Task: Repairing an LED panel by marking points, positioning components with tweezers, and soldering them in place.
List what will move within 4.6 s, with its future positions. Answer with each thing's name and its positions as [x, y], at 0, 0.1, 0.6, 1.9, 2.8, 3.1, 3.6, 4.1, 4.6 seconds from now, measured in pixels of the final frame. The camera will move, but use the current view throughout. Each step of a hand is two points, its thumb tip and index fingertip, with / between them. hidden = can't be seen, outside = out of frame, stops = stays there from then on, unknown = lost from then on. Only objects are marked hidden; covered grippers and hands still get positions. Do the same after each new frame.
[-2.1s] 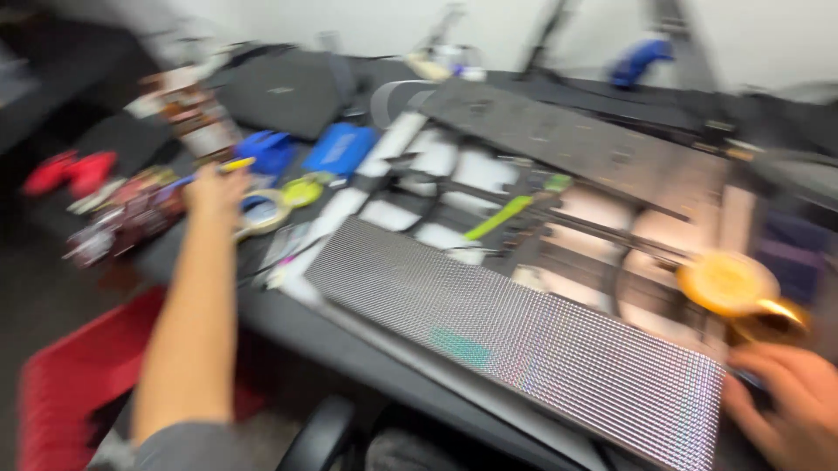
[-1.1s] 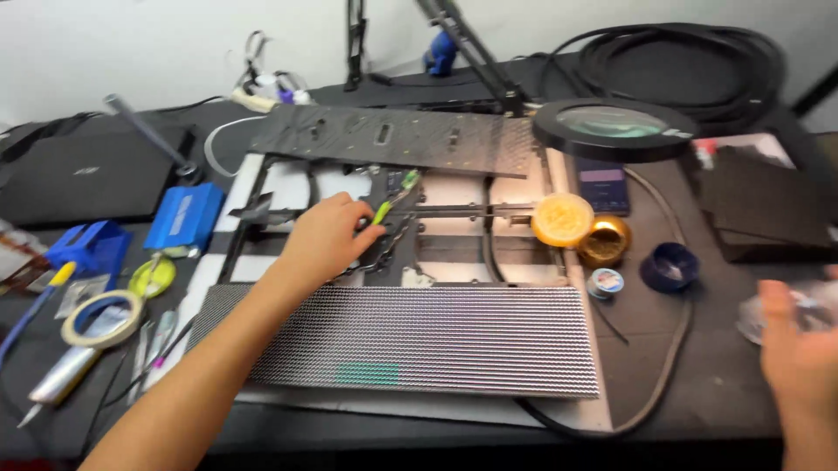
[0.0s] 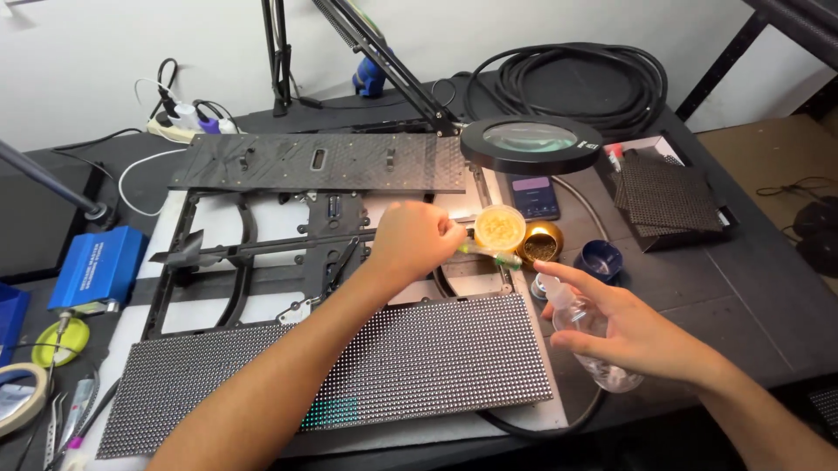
green toothbrush: [458, 247] [458, 250] [455, 249] [468, 265] [460, 256] [465, 265] [464, 254] [471, 265] [464, 267]
clear spray bottle: [592, 335] [590, 333] [594, 336] [615, 345] [692, 307] stops
left hand: [452, 230]/[435, 247] [452, 235]/[435, 250] [446, 233]/[427, 248] [462, 243]/[446, 258] [463, 238]/[449, 258] [461, 238]/[446, 253] [468, 235]/[446, 249] [467, 241]/[445, 257] [459, 237]/[442, 257]
right hand: [555, 338]/[535, 267] [552, 336]/[536, 266] [575, 299]/[543, 257] [585, 307]/[557, 272] [693, 284]/[748, 263] [690, 287]/[752, 266] [690, 291]/[747, 270] [676, 292]/[743, 272] [676, 293]/[743, 272]

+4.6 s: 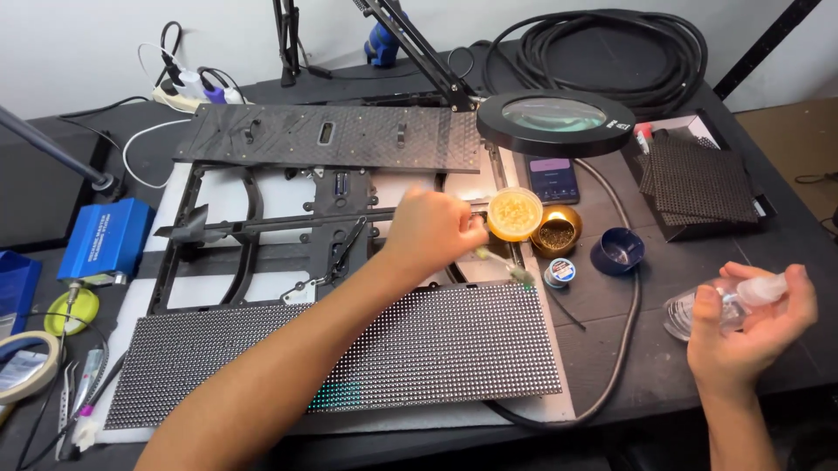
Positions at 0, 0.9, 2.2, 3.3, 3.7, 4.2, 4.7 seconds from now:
green toothbrush: [477, 250] [477, 240] [388, 177] [327, 214] stops
clear spray bottle: [720, 306] [719, 305] [695, 294] stops
black tweezers: [348, 246] [348, 246] [348, 246] [369, 202] [481, 180] [471, 217] [466, 233]
left hand: [473, 219]/[454, 241] [476, 217]/[454, 229] [389, 177]/[370, 184] [370, 211]/[366, 204] [493, 200]/[489, 191] [486, 225]/[491, 214] [475, 243]/[482, 227]
right hand: [708, 290]/[790, 271] [708, 289]/[786, 271] [705, 351]/[715, 298] [563, 320]/[518, 329] [538, 320]/[503, 324] [534, 342]/[520, 345] [530, 339]/[514, 344]

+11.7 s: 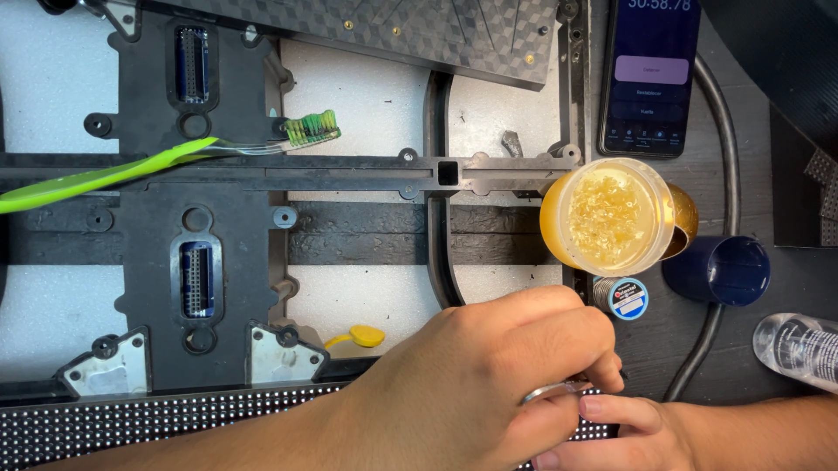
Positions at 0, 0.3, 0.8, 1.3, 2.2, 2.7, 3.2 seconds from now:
black tweezers: [558, 390] [558, 387] [545, 357] [548, 378] [547, 377] [545, 369] [543, 368]
left hand: [562, 386]/[597, 386] [557, 383]/[597, 383] [552, 372]/[593, 363] [564, 382]/[605, 387] [567, 381]/[598, 384] [570, 374]/[590, 378] [577, 371]/[586, 381]

